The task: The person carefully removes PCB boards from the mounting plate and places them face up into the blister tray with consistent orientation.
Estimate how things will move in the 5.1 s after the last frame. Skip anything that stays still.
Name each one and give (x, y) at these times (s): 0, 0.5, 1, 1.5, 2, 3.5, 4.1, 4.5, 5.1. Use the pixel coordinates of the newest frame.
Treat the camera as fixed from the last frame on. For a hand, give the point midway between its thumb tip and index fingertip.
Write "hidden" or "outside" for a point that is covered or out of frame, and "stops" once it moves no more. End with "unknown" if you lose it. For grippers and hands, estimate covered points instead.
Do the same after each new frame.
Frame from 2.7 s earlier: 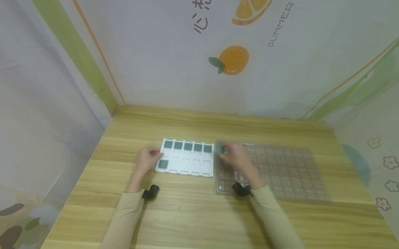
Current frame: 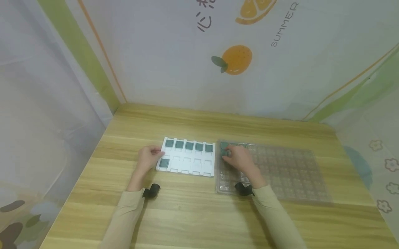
right hand: (221, 155) (214, 154) (207, 156) (201, 158) (191, 159) (167, 163) (164, 164) stops

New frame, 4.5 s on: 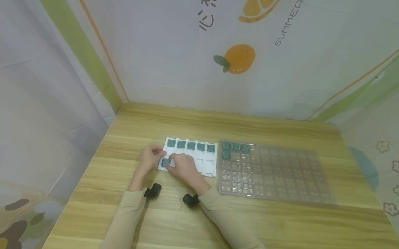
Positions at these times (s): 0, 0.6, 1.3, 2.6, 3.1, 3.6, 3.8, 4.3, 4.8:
green square PCB board: (166, 163) (166, 163) (170, 162) (188, 158) (198, 156) (205, 155) (209, 155) (214, 155) (224, 155)
right hand: (165, 163) (165, 164) (169, 163) (187, 158) (196, 157) (204, 156) (207, 156) (213, 156) (221, 156)

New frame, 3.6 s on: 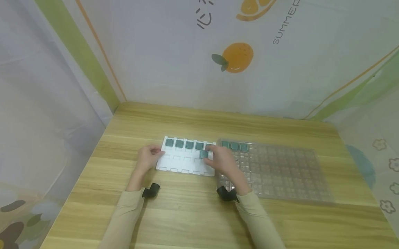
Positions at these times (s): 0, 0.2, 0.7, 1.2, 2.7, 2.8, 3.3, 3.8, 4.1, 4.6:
green square PCB board: (204, 154) (208, 154) (213, 154) (222, 154) (234, 154) stops
right hand: (202, 156) (205, 156) (212, 155) (220, 155) (234, 156) (233, 156) (234, 155) (234, 155) (232, 155) (227, 154)

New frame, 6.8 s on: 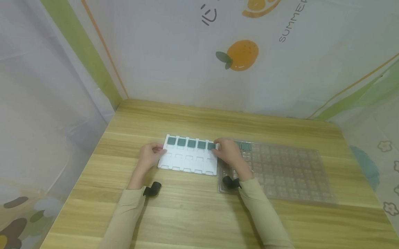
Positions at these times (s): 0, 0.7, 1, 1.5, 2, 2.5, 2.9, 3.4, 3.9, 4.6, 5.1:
green square PCB board: (211, 146) (212, 146) (212, 146) (212, 145) (215, 146) (221, 147) (229, 149) (236, 151) (242, 152) (247, 154) (247, 154)
right hand: (210, 147) (210, 146) (210, 146) (211, 147) (213, 148) (217, 149) (224, 151) (231, 152) (241, 154) (247, 156) (247, 156)

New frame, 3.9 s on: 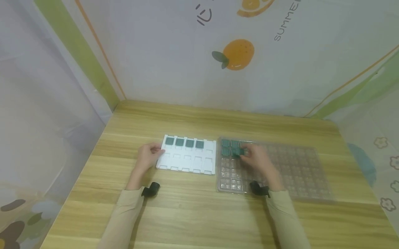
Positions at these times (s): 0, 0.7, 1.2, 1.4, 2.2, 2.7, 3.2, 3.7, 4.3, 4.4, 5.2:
right hand: (239, 153) (245, 155) (245, 155) (244, 155) (244, 155) (240, 152) (234, 150) (227, 150) (219, 148) (217, 147) (209, 146)

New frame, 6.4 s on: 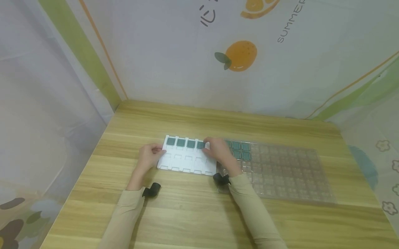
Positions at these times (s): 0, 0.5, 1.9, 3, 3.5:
green square PCB board: (201, 145) (201, 145) (208, 148) (219, 151) (224, 154)
right hand: (200, 146) (199, 145) (206, 148) (216, 153) (221, 156)

